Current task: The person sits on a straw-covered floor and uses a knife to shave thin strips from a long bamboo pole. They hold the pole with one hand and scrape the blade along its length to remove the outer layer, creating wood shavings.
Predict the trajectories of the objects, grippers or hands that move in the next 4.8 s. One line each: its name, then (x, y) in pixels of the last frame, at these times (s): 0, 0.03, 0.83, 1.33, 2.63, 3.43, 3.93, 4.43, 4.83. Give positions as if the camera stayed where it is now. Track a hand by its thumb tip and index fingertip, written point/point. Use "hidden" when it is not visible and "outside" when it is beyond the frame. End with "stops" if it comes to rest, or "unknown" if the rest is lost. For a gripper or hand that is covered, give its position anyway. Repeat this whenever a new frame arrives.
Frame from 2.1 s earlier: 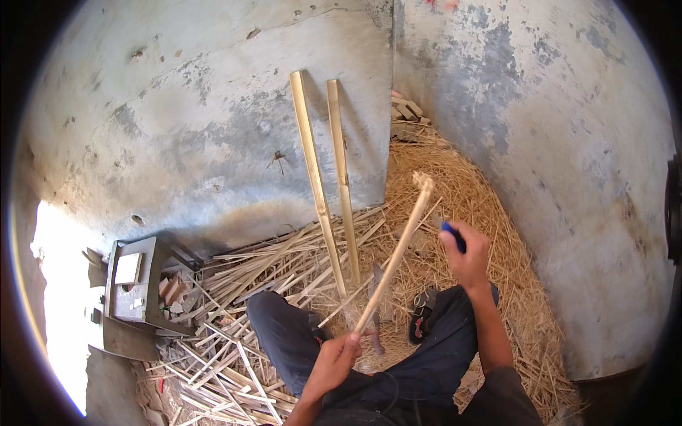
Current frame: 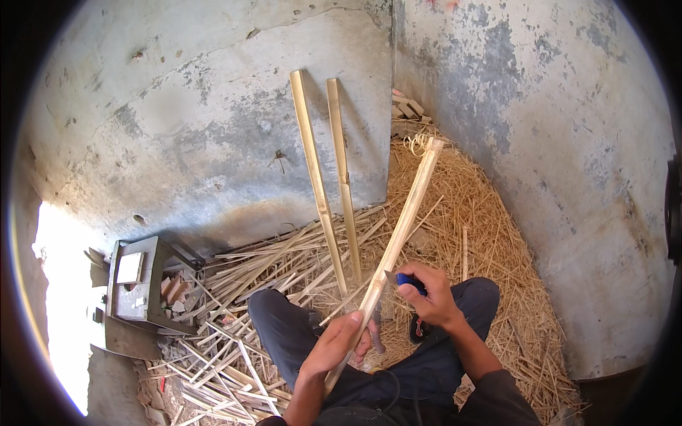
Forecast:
long pale bamboo strip: (387, 264) (387, 264) (387, 263) (390, 267) (389, 269) (386, 263) (384, 280) (383, 277) (387, 269)
blue-handled knife: (406, 280) (405, 281) (422, 257) (413, 282) (399, 291) (399, 279) (440, 224) (441, 219) (441, 224)
left hand: (356, 311)/(374, 329) (356, 311)/(374, 329) (366, 317)/(362, 319) (364, 318)/(364, 333) (367, 326)/(356, 328) (360, 321)/(351, 326) (350, 341)/(341, 350) (349, 340)/(344, 347) (357, 328)/(351, 340)
right hand: (394, 292)/(397, 276) (393, 292)/(397, 277) (411, 260)/(420, 249) (402, 289)/(410, 274) (389, 301)/(397, 285) (392, 285)/(401, 270) (431, 226)/(440, 218) (433, 218)/(434, 217) (436, 227)/(431, 225)

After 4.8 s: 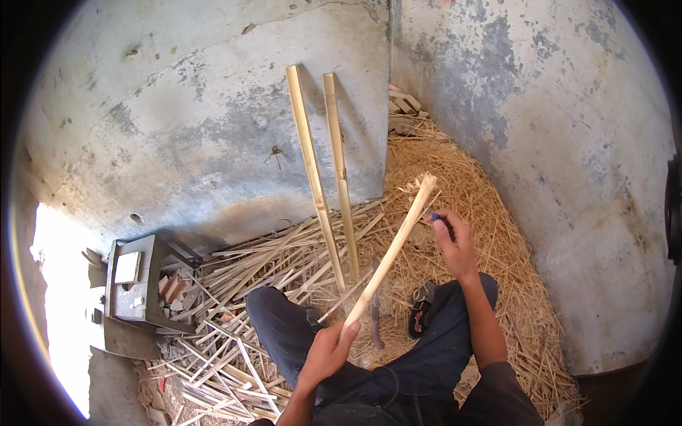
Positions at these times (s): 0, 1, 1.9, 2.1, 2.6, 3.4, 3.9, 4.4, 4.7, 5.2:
long pale bamboo strip: (385, 265) (381, 253) (366, 262) (381, 252) (385, 249) (393, 277) (395, 277) (385, 269) (378, 275) (386, 273)
blue-handled knife: (439, 219) (391, 273) (460, 216) (406, 269) (391, 275) (456, 220) (465, 222) (472, 220) (482, 216) (469, 221)
left hand: (355, 324)/(350, 337) (355, 317)/(351, 327) (330, 324)/(339, 341) (345, 316)/(353, 335) (356, 316)/(354, 322) (359, 334)/(352, 343) (368, 328)/(368, 330) (360, 324)/(363, 326) (355, 327)/(363, 331) (358, 329)/(365, 332)
right hand: (434, 222)/(429, 220) (384, 282)/(391, 267) (460, 219)/(454, 218) (397, 276)/(404, 261) (384, 283)/(392, 268) (447, 210)/(437, 204) (440, 216)/(442, 202) (452, 210)/(453, 201) (472, 201)/(471, 194) (444, 215)/(443, 206)

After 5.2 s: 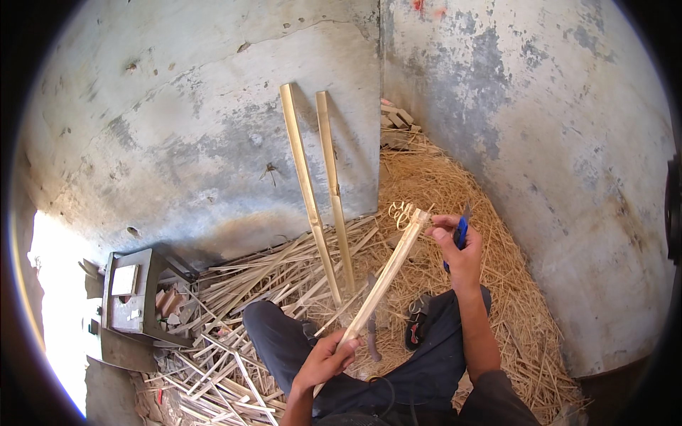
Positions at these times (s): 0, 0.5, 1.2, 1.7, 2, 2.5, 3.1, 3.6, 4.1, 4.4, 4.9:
long pale bamboo strip: (380, 286) (385, 285) (379, 275) (379, 273) (375, 275) (369, 283) (371, 280) (372, 277) (367, 280) stops
blue-handled knife: (460, 233) (457, 233) (449, 236) (386, 301) (383, 297) (380, 305) (383, 299) (386, 290) (384, 294) (373, 311) (385, 291)
left hand: (354, 340)/(361, 344) (357, 341)/(359, 343) (354, 334)/(362, 337) (365, 314)/(364, 314) (363, 313)/(358, 317) (359, 314)/(353, 293) (364, 312)/(356, 296) (359, 315)/(353, 300) (351, 324)/(344, 309) (361, 317)/(351, 303) (359, 315)/(349, 302)
right hand: (436, 229)/(435, 220) (431, 227)/(432, 229) (432, 239)/(433, 223) (378, 311)/(386, 293) (376, 307)/(384, 289) (372, 313)/(382, 298) (376, 307)/(383, 292) (380, 298)/(389, 283) (377, 302)/(384, 287) (365, 319)/(371, 303) (377, 298)/(384, 284)

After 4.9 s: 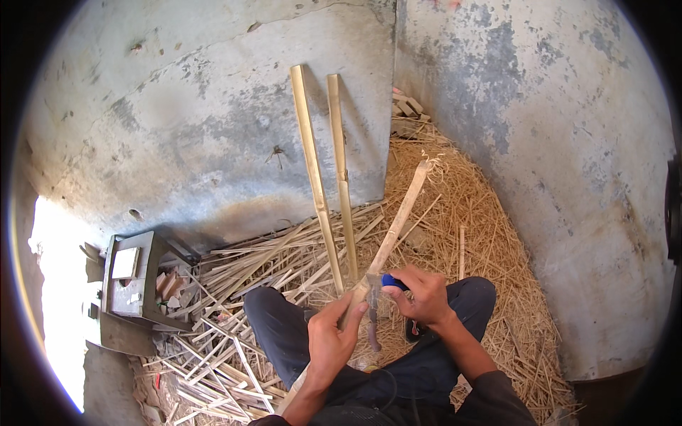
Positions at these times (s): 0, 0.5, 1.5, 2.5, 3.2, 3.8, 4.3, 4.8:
blue-handled knife: (391, 281) (394, 259) (401, 267) (390, 276) (427, 218) (397, 276) (375, 301) (375, 296)
left hand: (363, 306)/(353, 292) (353, 312)/(345, 299) (348, 320)/(361, 318) (355, 315)/(358, 307) (353, 330)/(354, 324) (348, 315)/(364, 321) (358, 308)/(360, 312) (356, 304)/(360, 310)
right hand: (383, 288)/(391, 275) (388, 267)/(396, 254) (392, 273)/(396, 261) (383, 284)/(392, 270) (421, 221)/(426, 214) (390, 284)/(397, 270) (370, 310)/(376, 293) (369, 303)/(377, 290)

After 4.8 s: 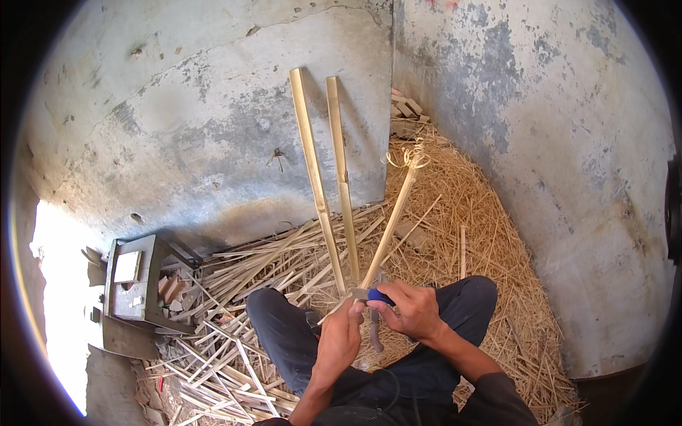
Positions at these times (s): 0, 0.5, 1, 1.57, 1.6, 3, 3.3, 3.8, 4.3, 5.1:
long pale bamboo strip: (374, 266) (379, 269) (378, 274) (378, 269) (378, 267) (373, 266) (372, 266) (374, 265) (370, 267) (368, 285)
blue-handled knife: (376, 295) (408, 251) (423, 220) (395, 273) (391, 279) (381, 285) (379, 284) (384, 283) (379, 283) (412, 228)
left hand: (358, 304)/(361, 309) (354, 317)/(363, 318) (347, 328)/(361, 335) (349, 313)/(367, 328) (349, 312)/(367, 327) (350, 310)/(362, 322) (348, 311)/(360, 323) (350, 312)/(362, 323) (346, 315)/(357, 325) (337, 339)/(346, 352)
right hand: (370, 302)/(379, 290) (403, 254)/(410, 244) (416, 222)/(416, 224) (386, 282)/(393, 267) (384, 286)/(392, 271) (375, 295)/(384, 281) (374, 295)/(383, 280) (376, 293)/(387, 278) (373, 292)/(382, 279) (403, 234)/(412, 224)

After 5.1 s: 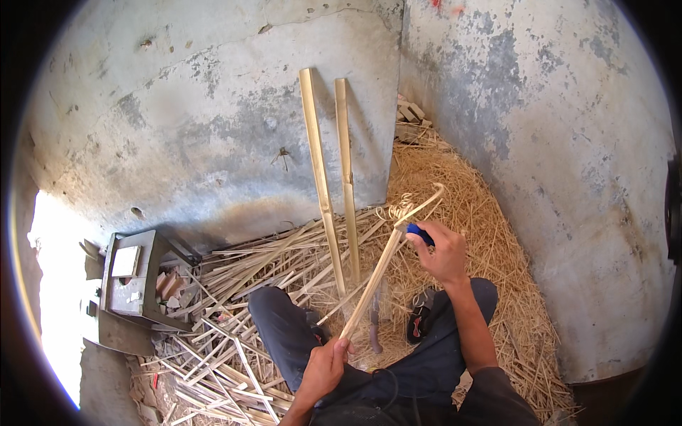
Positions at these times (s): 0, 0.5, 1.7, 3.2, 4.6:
long pale bamboo strip: (372, 285) (377, 275) (299, 236) (420, 256) (419, 257)
blue-handled knife: (417, 230) (445, 232) (439, 263) (539, 253) (542, 252)
left hand: (341, 338)/(348, 351) (335, 329)/(346, 345) (132, 271)/(161, 270) (255, 267)/(248, 241) (253, 266)/(260, 274)
right hand: (409, 236)/(417, 226) (454, 215)/(435, 224) (443, 245)/(424, 231) (551, 234)/(543, 230) (555, 231)/(544, 229)

